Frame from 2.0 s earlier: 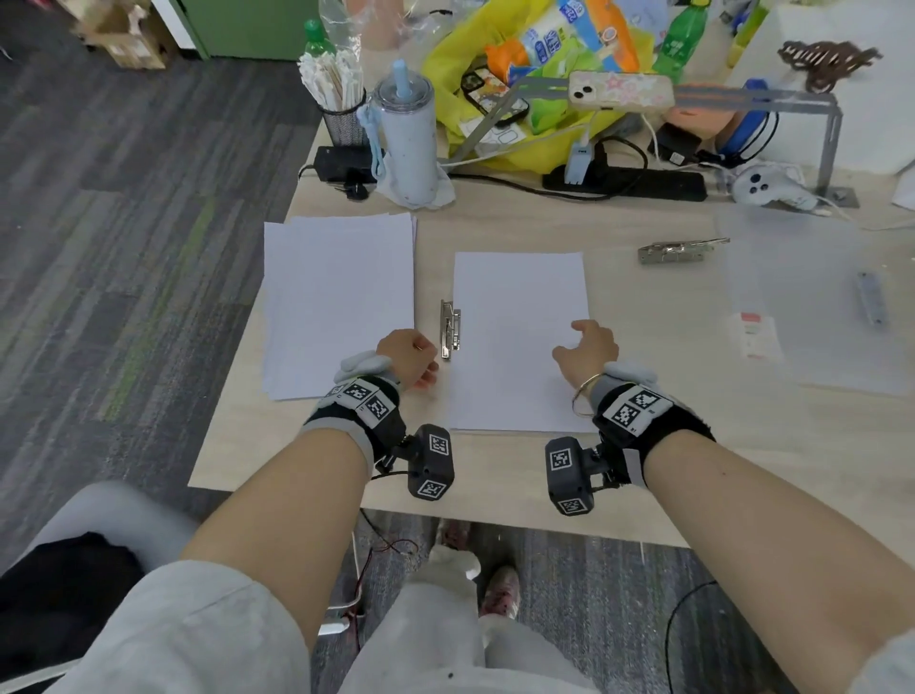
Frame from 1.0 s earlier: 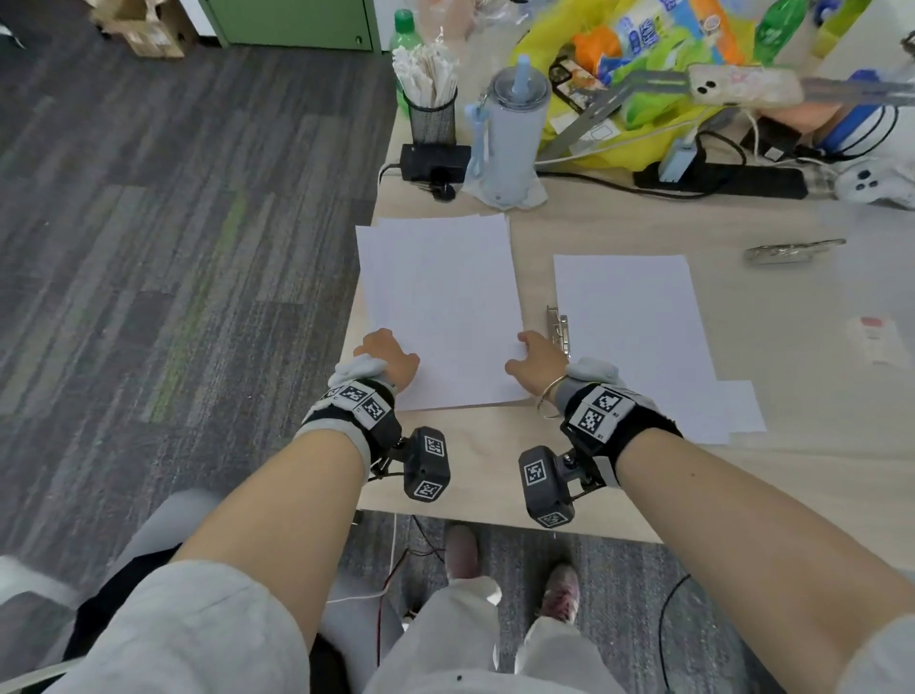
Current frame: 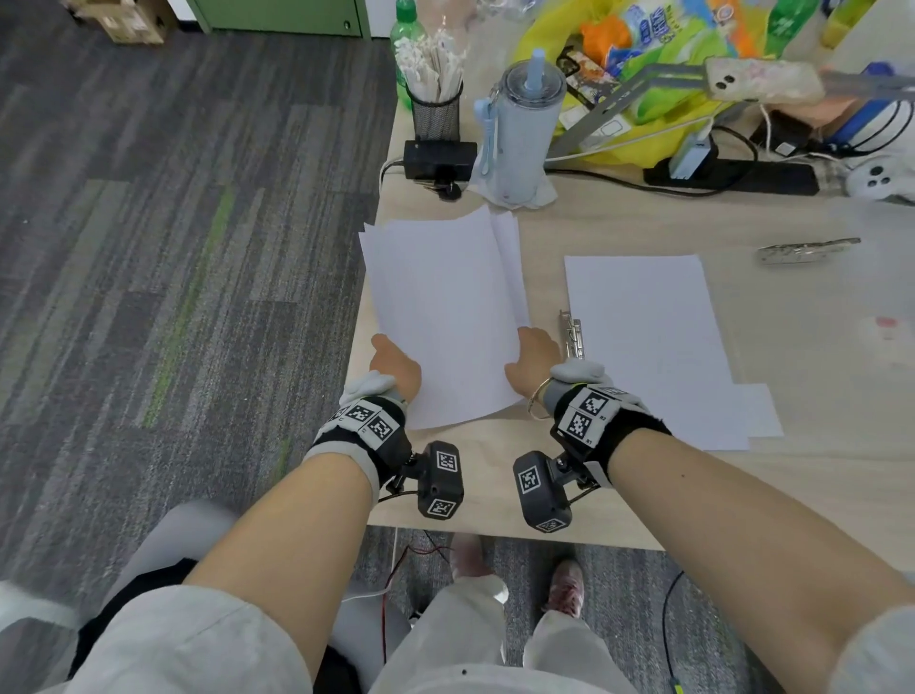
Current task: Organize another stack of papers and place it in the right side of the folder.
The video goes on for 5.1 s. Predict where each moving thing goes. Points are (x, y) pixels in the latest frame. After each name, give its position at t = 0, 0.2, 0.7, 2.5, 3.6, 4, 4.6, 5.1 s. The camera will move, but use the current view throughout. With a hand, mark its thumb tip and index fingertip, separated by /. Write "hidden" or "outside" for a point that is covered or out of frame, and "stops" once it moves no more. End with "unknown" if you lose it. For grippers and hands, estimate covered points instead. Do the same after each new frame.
translucent clip folder with white papers: (663, 346) (663, 346) (663, 346) (663, 346) (640, 344) (619, 338) (587, 329) (559, 321)
small batch of white paper sheets: (446, 318) (447, 319) (451, 324) (549, 320) (771, 364) (763, 355) (693, 340) (735, 308)
left hand: (399, 358)/(380, 343) (406, 360)/(389, 344) (403, 363)/(391, 351) (482, 371)/(457, 350) (610, 377)/(572, 361) unknown
right hand: (516, 362)/(519, 344) (522, 358)/(520, 342) (528, 356)/(528, 356) (648, 349)/(647, 362) (864, 414)/(849, 427) (852, 410)/(837, 426) (783, 383)/(766, 382) (851, 376)/(826, 362)

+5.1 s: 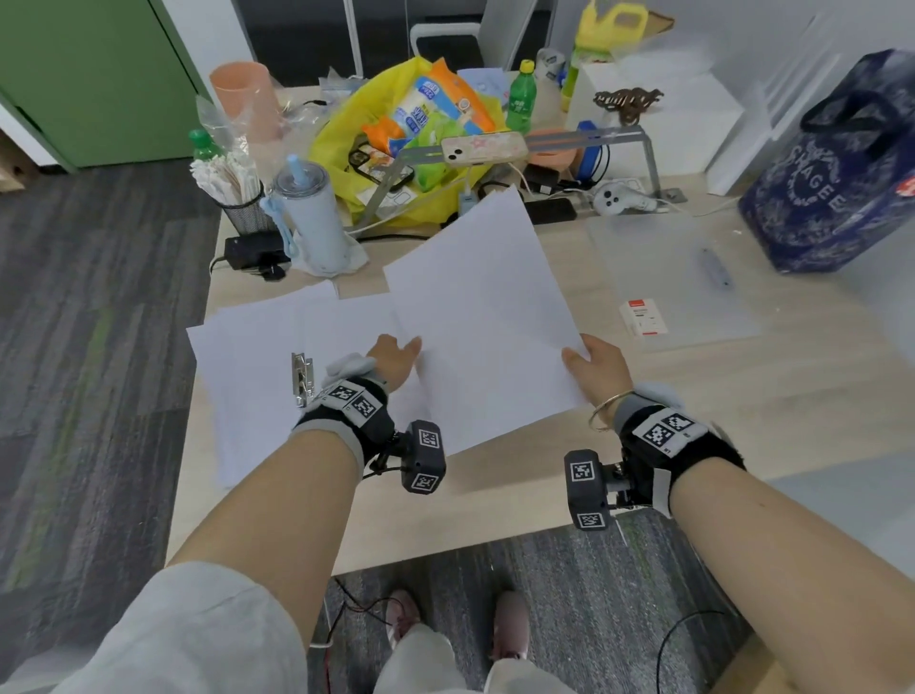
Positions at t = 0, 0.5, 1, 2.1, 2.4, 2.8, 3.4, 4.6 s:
small batch of white paper sheets: (489, 318) (527, 311) (562, 317) (564, 308) (559, 305) (562, 312) (540, 358) (518, 345)
left hand: (420, 336)/(393, 346) (458, 320)/(447, 302) (491, 298)/(481, 290) (500, 309)/(485, 297) (504, 311)/(486, 299) (502, 310)/(486, 297) (483, 347)/(468, 307) (471, 336)/(461, 309)
right hand: (571, 349)/(561, 343) (610, 371)/(603, 350) (623, 316)/(622, 297) (616, 321)/(611, 308) (613, 333)/(607, 327) (613, 314)/(609, 302) (587, 338)/(588, 306) (545, 340)/(554, 304)

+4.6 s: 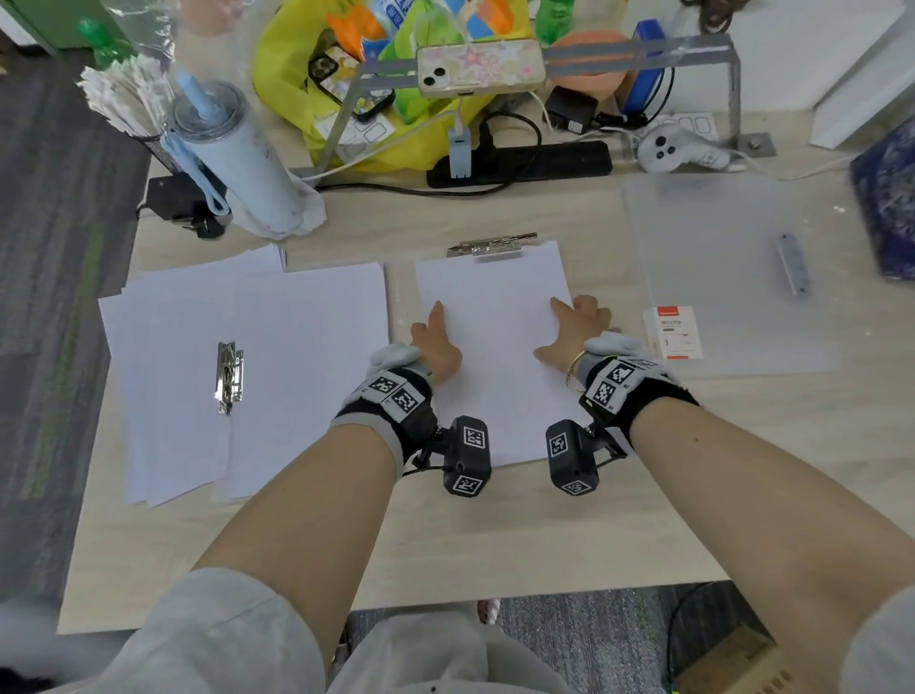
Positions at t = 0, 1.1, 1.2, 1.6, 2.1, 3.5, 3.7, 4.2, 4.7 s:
left hand: (438, 341)/(431, 300) (435, 346)/(428, 291) (435, 346)/(428, 291) (435, 347)/(426, 290) (435, 345)/(427, 290) (416, 355)/(412, 325) (377, 379)/(367, 349) (261, 446)/(233, 425) (262, 444)/(216, 471)
right hand: (535, 350)/(556, 300) (491, 245)/(514, 203) (473, 253)/(486, 206) (443, 314)/(457, 232) (441, 323)/(452, 240) (499, 345)/(519, 303) (500, 381)/(518, 339) (467, 447)/(479, 401) (443, 500)/(450, 430)

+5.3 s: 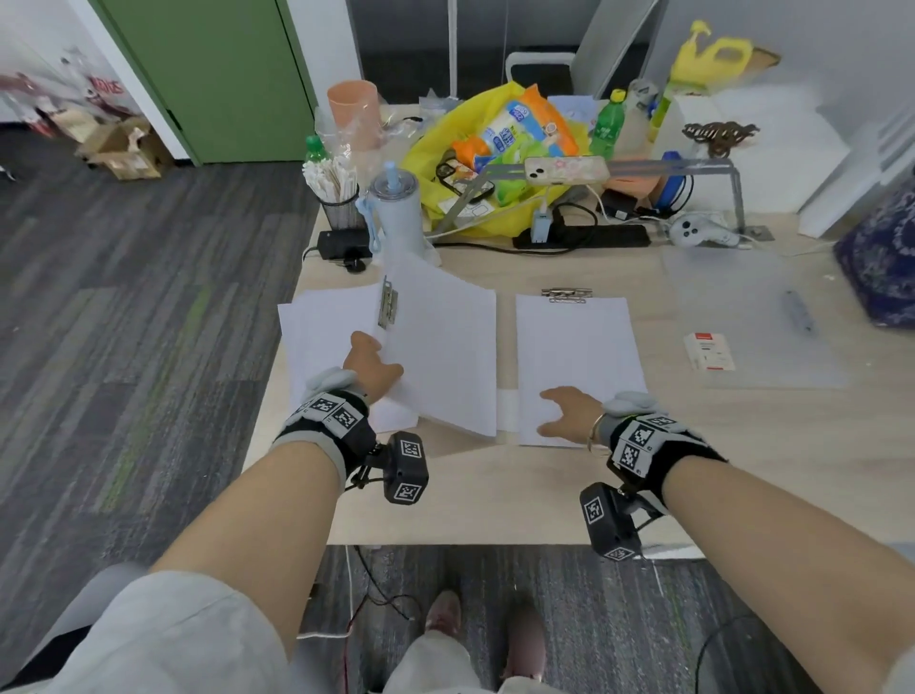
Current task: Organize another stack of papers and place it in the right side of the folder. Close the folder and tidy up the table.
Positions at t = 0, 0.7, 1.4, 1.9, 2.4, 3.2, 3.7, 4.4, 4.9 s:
translucent clip folder with white papers: (443, 346) (516, 330) (574, 324) (600, 343) (603, 367) (606, 374) (618, 339) (626, 299) (643, 297)
empty translucent clip folder: (749, 316) (749, 316) (749, 316) (749, 316) (749, 316) (749, 316) (749, 316) (751, 316) (757, 338)
left hand: (393, 369)/(376, 351) (530, 351)/(496, 291) (550, 394)/(551, 331) (531, 398)/(553, 352) (536, 421)/(551, 375) (560, 461)/(551, 396) (566, 420)/(564, 366) (576, 351)/(555, 316) (577, 366)/(550, 323)
right hand: (537, 427)/(542, 388) (547, 357)/(551, 313) (596, 357)/(599, 327) (677, 369)/(665, 347) (666, 407)/(683, 380) (639, 448)/(652, 413) (679, 414)/(684, 394) (675, 381)/(697, 340) (691, 409)/(716, 369)

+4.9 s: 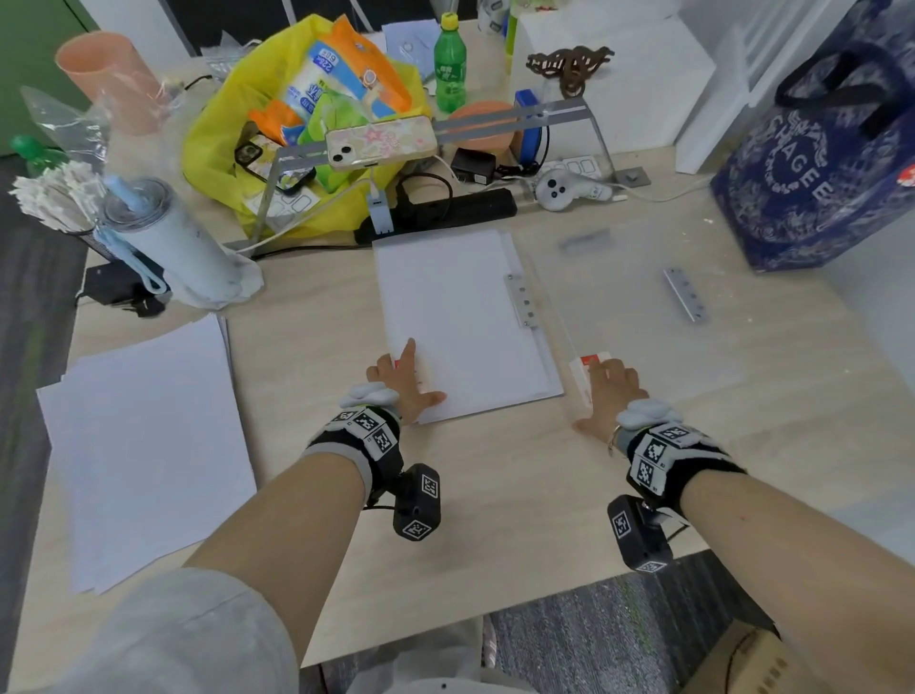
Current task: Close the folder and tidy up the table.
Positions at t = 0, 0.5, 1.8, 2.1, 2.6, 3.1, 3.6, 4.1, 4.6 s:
translucent clip folder with white papers: (466, 321) (466, 321) (466, 321) (466, 321) (556, 341) (568, 300) stops
empty translucent clip folder: (638, 312) (641, 315) (591, 350) (530, 340) (447, 368) (464, 342) (496, 338) (549, 388) (569, 396)
left hand: (442, 392)/(405, 341) (441, 396)/(404, 341) (539, 377)/(538, 381) (443, 375)/(443, 373) (350, 391)/(361, 402) (379, 360)/(389, 368) (415, 363)/(425, 366) (483, 437)/(481, 432) (523, 465)/(504, 436)
right hand: (571, 420)/(595, 364) (584, 400)/(607, 346) (610, 421)/(639, 385) (616, 422)/(639, 393) (550, 434)/(568, 392) (566, 403)/(580, 361) (605, 393)/(604, 361) (641, 439)/(652, 415) (676, 431)/(693, 393)

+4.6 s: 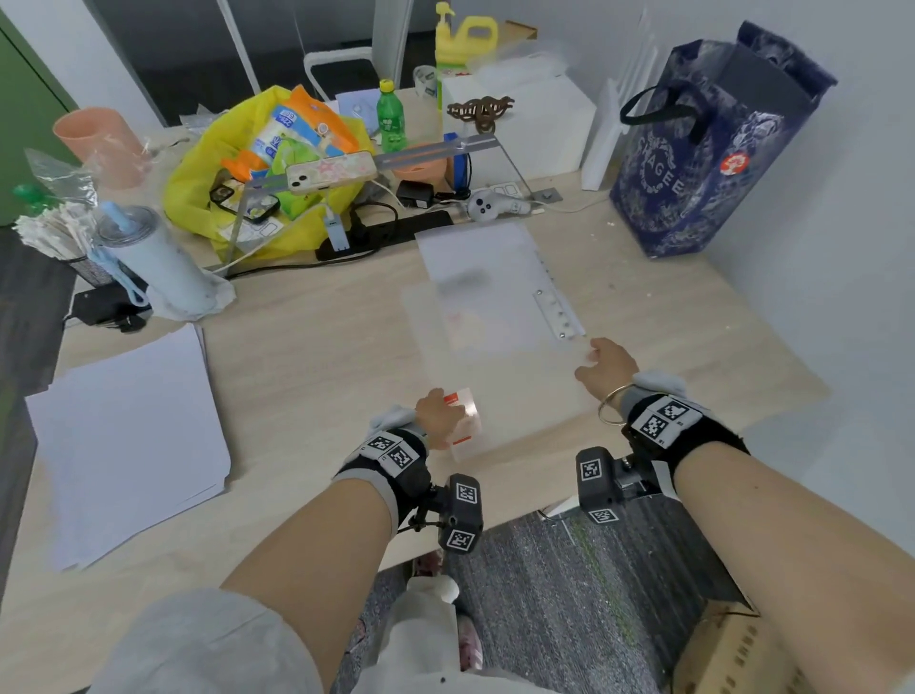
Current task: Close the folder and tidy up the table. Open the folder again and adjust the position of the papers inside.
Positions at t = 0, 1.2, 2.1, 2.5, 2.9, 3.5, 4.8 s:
empty translucent clip folder: (500, 358) (371, 367) (419, 383) (424, 385) (400, 391) (370, 392) (382, 395)
left hand: (461, 409)/(447, 394) (299, 341)/(291, 338) (247, 425)/(248, 412) (230, 448)/(235, 437) (206, 460)/(208, 455) (238, 453)/(225, 445) (274, 473)/(248, 475)
right hand: (581, 368)/(594, 340) (348, 381)/(343, 392) (398, 424)/(401, 394) (399, 452)/(402, 388) (376, 471)/(381, 393) (349, 469)/(360, 396) (367, 493)/(375, 416)

